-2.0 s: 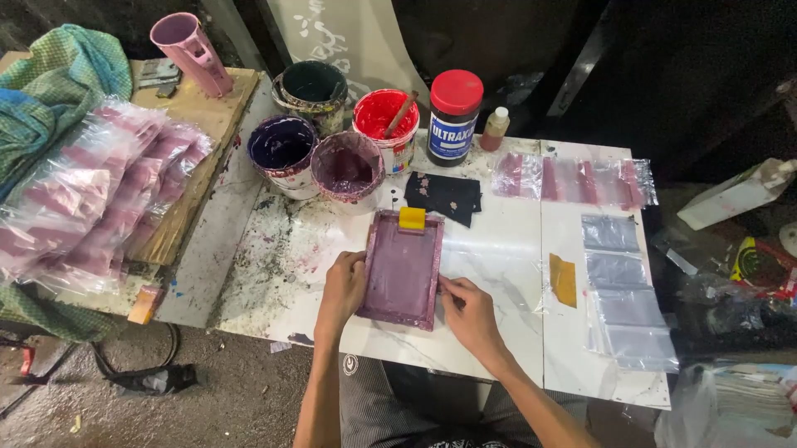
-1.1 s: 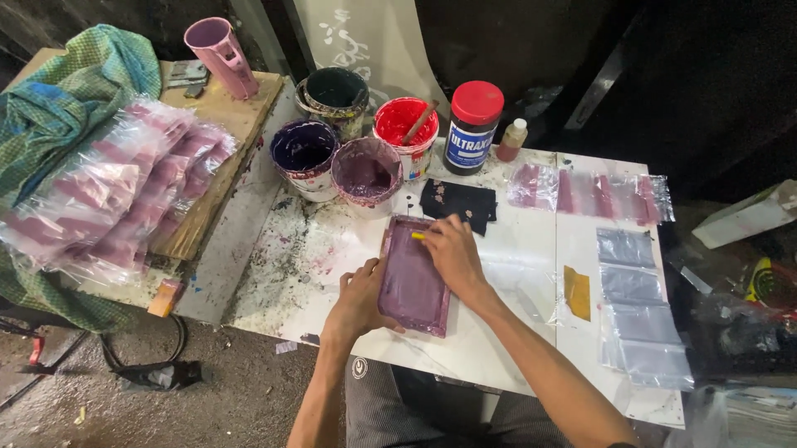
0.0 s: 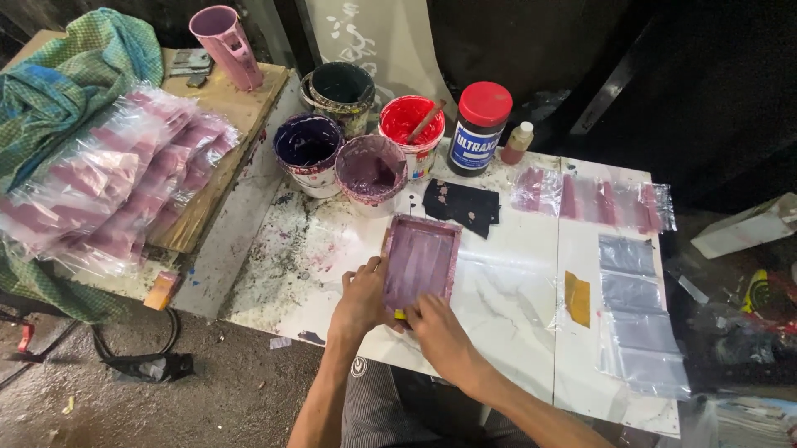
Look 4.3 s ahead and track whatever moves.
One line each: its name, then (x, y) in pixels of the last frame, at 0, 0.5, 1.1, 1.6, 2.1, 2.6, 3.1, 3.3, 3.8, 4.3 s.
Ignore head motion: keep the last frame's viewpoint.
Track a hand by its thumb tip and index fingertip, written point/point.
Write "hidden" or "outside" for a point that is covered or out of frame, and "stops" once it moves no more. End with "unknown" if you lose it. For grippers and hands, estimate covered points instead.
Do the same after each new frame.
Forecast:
small yellow squeegee: (405, 315) (413, 246) (407, 299) (424, 239) (425, 236) (406, 311) (419, 262) (413, 286) (417, 267) (419, 250)
right hand: (424, 322)/(411, 316) (420, 257)/(415, 251) (411, 302)/(414, 308) (423, 243)/(421, 242) (429, 239)/(423, 238) (415, 332)/(406, 314) (423, 275)/(419, 271) (427, 300)/(416, 288) (425, 277)/(421, 273) (421, 256)/(419, 261)

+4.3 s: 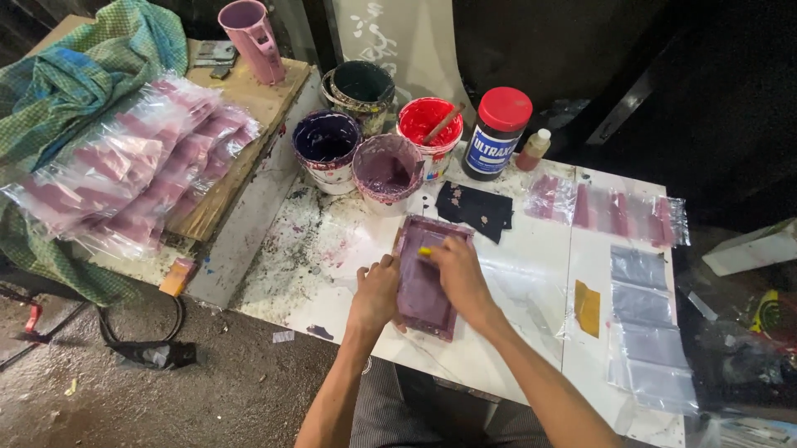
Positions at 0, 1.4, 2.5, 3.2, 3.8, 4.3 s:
small yellow squeegee: (430, 251) (423, 305) (414, 301) (426, 265) stops
right hand: (432, 257)/(429, 262) (417, 328)/(413, 303) (418, 329)/(416, 307) (430, 279)/(427, 274) (431, 272)/(430, 274) (435, 266)/(433, 273)

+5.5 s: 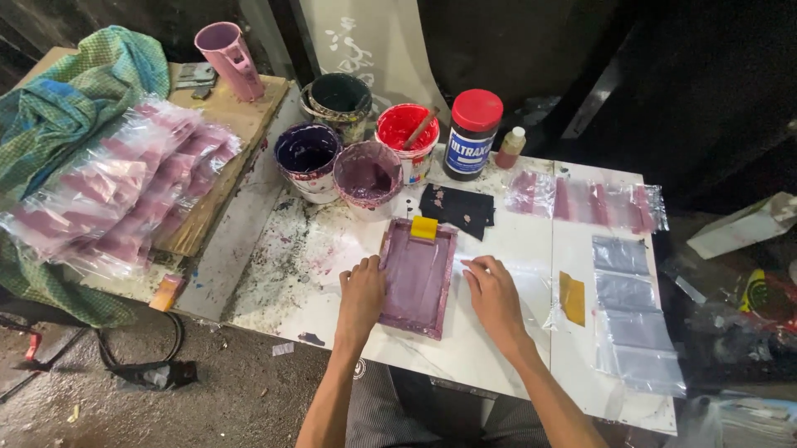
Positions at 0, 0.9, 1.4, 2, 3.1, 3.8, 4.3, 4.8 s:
purple ink-stained screen printing frame: (416, 277) (414, 278) (415, 279) (415, 279) (480, 291) (459, 286) stops
left hand: (381, 274)/(381, 267) (381, 267)/(381, 260) (383, 268)/(381, 260) (383, 269)/(382, 261) (430, 296)/(445, 280) (389, 275)/(401, 261) stops
right hand: (466, 273)/(462, 268) (453, 295)/(455, 271) (453, 293)/(455, 270) (453, 293)/(456, 270) (509, 307)/(518, 291) (491, 302)/(499, 287) (485, 301)/(495, 287) (484, 301)/(494, 287)

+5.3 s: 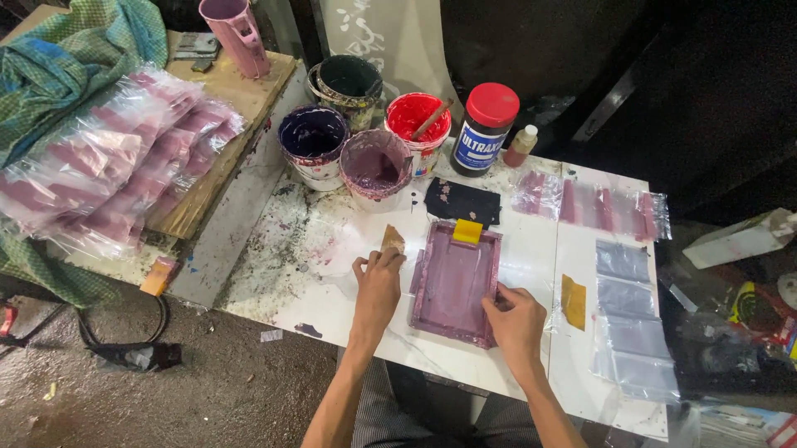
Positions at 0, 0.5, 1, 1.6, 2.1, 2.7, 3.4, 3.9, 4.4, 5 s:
small yellow squeegee: (467, 231) (467, 231) (467, 231) (470, 234) (465, 277) (459, 275) (473, 267) (463, 249) (462, 263) (452, 315)
left hand: (391, 272)/(404, 261) (391, 272)/(404, 262) (401, 278)/(414, 257) (447, 343)/(431, 273) (445, 342)/(432, 276) (441, 338)/(432, 275) stops
right hand: (486, 302)/(498, 287) (488, 301)/(498, 290) (495, 285)/(506, 279) (473, 234)/(469, 227) (467, 286)/(463, 279) (459, 287)/(455, 281) (478, 280)/(470, 275) (467, 257)/(461, 251) (469, 268)/(462, 265) (455, 330)/(449, 321)

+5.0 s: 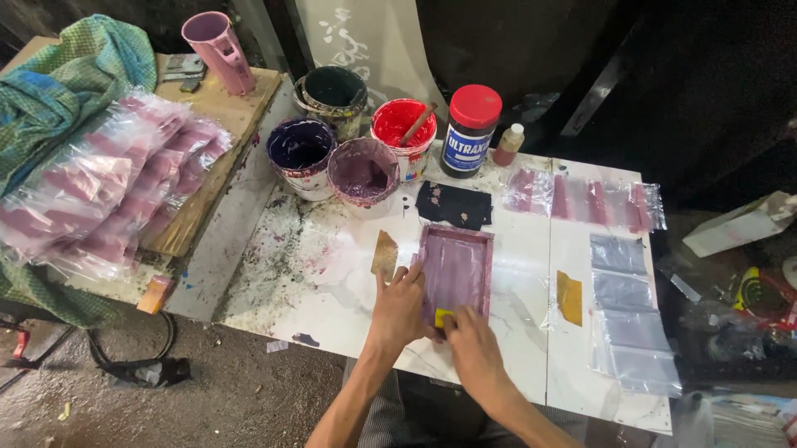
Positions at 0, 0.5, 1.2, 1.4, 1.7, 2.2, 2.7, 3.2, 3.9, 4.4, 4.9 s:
small yellow squeegee: (446, 319) (454, 245) (455, 292) (464, 253) (456, 243) (458, 246) (445, 311) (453, 256) (461, 237) (469, 236) (469, 236)
left hand: (434, 343)/(423, 280) (435, 342)/(424, 284) (435, 343)/(423, 284) (437, 343)/(424, 283) (434, 338)/(424, 281) (433, 340)/(424, 283) (442, 344)/(422, 275) (435, 342)/(423, 284) (442, 340)/(423, 282) (375, 291)/(396, 272) (380, 289)/(396, 285)
right hand: (451, 332)/(444, 324) (460, 247)/(453, 245) (461, 300)/(454, 301) (465, 254)/(460, 252) (456, 244)/(452, 244) (463, 249)/(455, 249) (450, 331)/(442, 311) (457, 259)/(455, 259) (472, 237)/(462, 227) (482, 307)/(490, 284) (477, 314)/(489, 283)

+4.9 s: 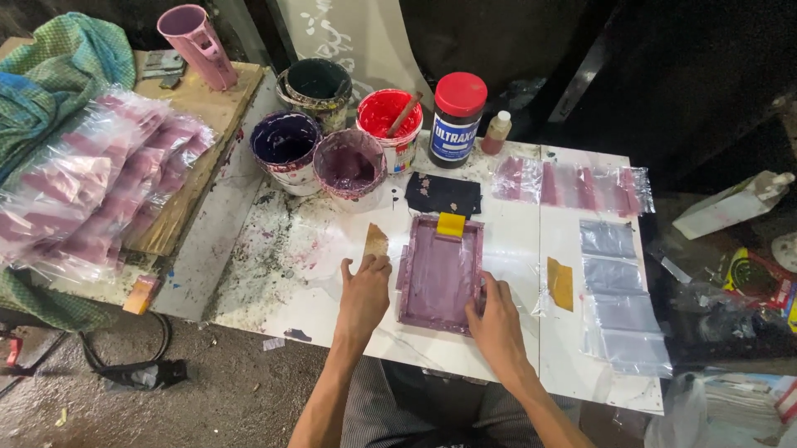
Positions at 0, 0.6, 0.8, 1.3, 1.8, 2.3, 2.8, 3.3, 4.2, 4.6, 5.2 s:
purple ink-stained screen printing frame: (441, 275) (441, 275) (441, 275) (440, 276) (441, 275) (462, 278) (489, 284) stops
right hand: (469, 303)/(480, 272) (467, 303)/(479, 272) (466, 302)/(479, 272) (470, 301)/(480, 272) (468, 299)/(481, 270) (489, 301)/(503, 272) (518, 312)/(531, 282) (515, 313)/(526, 283) stops

